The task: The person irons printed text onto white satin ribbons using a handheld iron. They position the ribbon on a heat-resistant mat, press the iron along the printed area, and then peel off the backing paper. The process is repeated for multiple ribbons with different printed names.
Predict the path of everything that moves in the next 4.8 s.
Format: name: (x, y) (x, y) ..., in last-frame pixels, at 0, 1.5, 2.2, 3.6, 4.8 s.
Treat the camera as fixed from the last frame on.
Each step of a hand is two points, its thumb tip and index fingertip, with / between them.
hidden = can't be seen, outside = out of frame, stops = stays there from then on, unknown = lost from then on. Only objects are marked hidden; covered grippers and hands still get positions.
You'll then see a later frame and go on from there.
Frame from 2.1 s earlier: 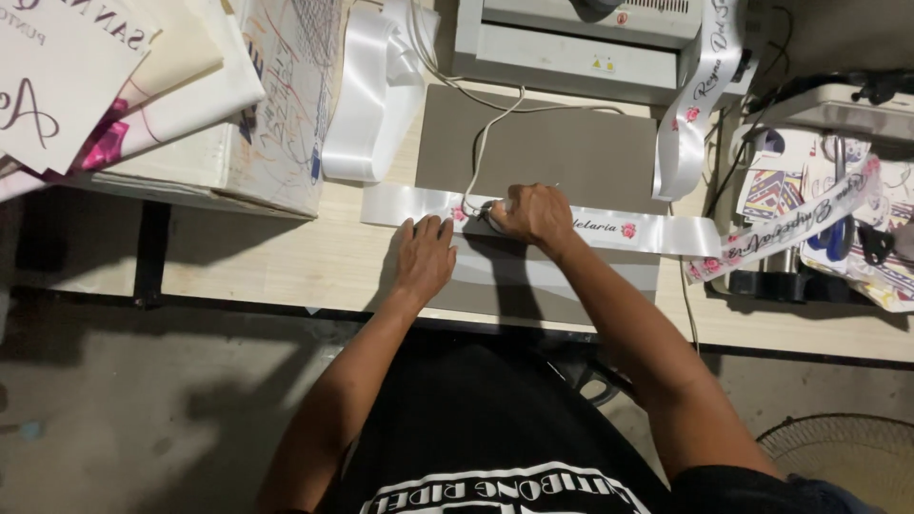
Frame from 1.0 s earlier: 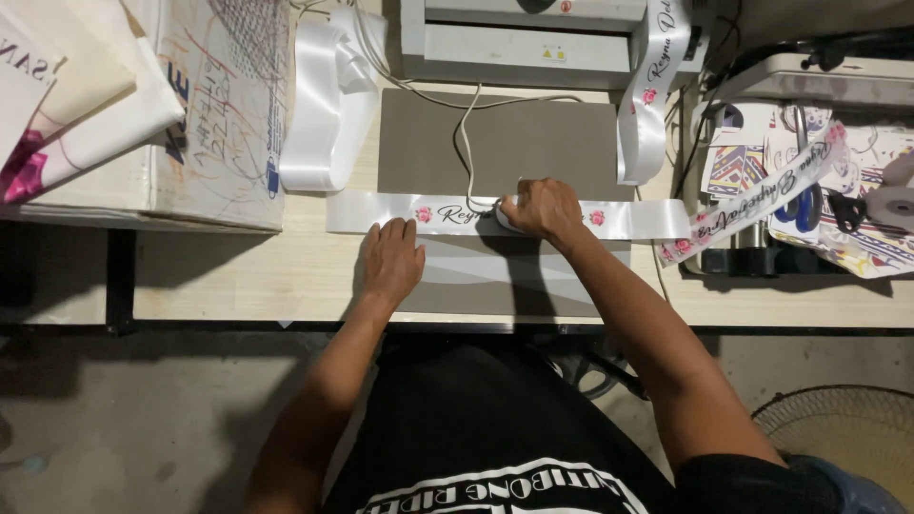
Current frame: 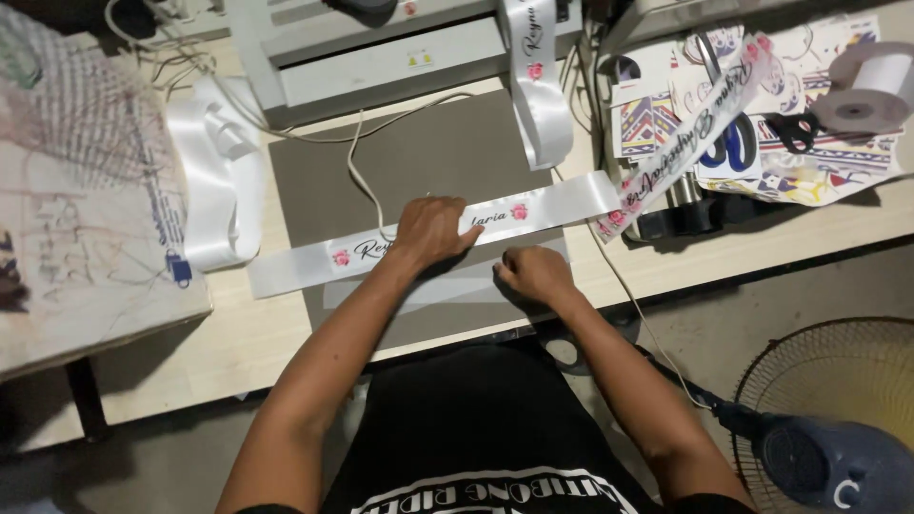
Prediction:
small white corded handheld iron: (430, 230) (450, 233) (479, 224) (459, 219) (470, 214)
left hand: (479, 230)/(458, 219) (484, 215)/(472, 224) (511, 206)/(498, 217) (438, 194)/(437, 196) (326, 229)/(340, 210)
right hand: (496, 267)/(513, 270) (500, 268)/(512, 278) (514, 283)/(527, 292) (450, 216)/(468, 207) (451, 202)/(471, 209)

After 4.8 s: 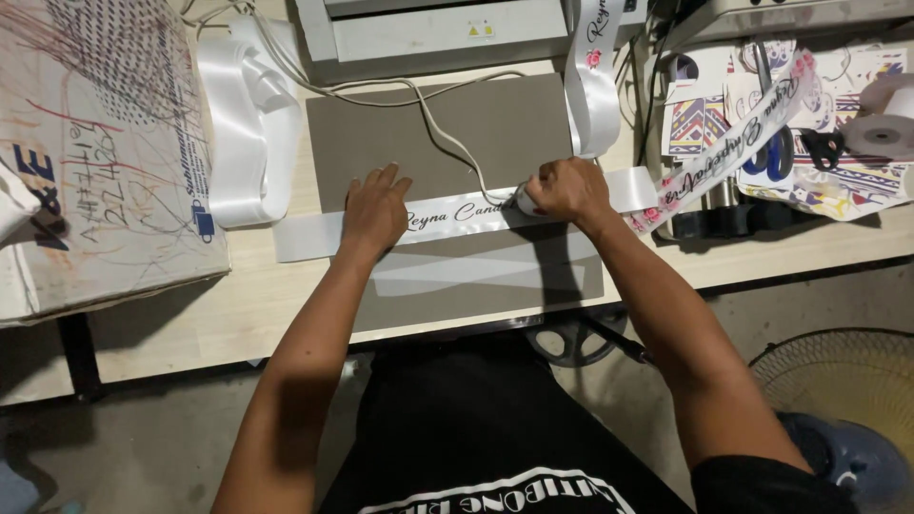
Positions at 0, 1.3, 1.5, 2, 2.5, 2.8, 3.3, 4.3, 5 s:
small white corded handheld iron: (547, 196) (503, 202) (496, 203) (502, 209) (546, 198) (528, 199) (492, 203) (422, 214) (400, 217)
left hand: (396, 199)/(409, 181) (391, 196)/(407, 182) (392, 196)/(407, 182) (389, 200)/(404, 187) (388, 203)/(403, 184) (390, 207)/(399, 186) (380, 215)/(379, 188) (354, 207)/(373, 182) (347, 204)/(367, 181)
right hand: (531, 182)/(546, 191) (490, 188)/(506, 198) (486, 186)/(500, 198) (489, 195)/(501, 203) (533, 178)/(545, 191) (516, 184)/(530, 196) (478, 187)/(492, 197) (406, 199)/(424, 207) (381, 201)/(400, 210)

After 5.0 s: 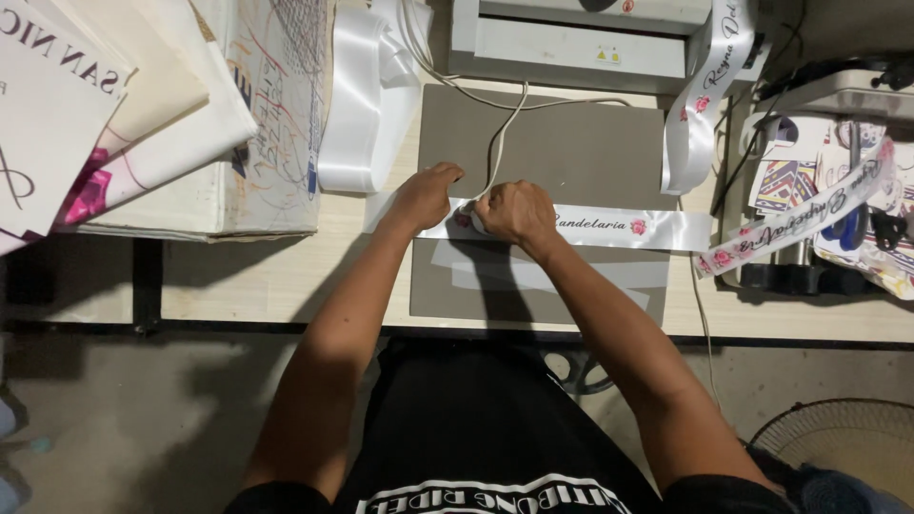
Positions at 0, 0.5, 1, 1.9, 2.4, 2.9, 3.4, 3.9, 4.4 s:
small white corded handheld iron: (496, 216) (485, 217) (476, 216) (535, 218) (567, 220) (594, 224) (623, 223) (629, 226) (621, 192)
right hand: (484, 196)/(496, 209) (473, 200)/(484, 213) (461, 202)/(475, 214) (526, 200)/(538, 215) (560, 202)/(570, 217) (590, 205)/(598, 219) (623, 216)/(630, 216) (624, 208)/(630, 219) (611, 190)/(625, 184)

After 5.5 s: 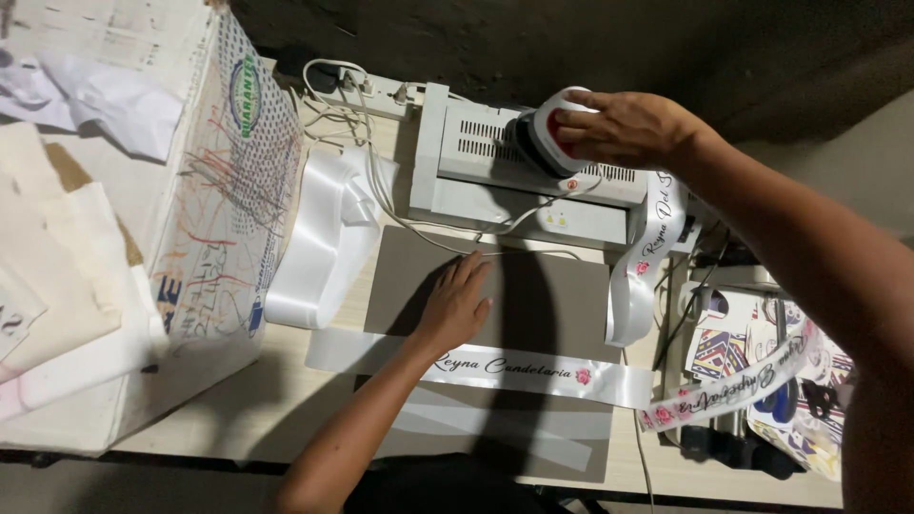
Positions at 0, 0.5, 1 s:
left hand: (487, 301)/(486, 264) (480, 303)/(479, 267) (459, 300)/(458, 273)
right hand: (594, 144)/(561, 139) (586, 156)/(560, 149) (584, 160)/(554, 154)

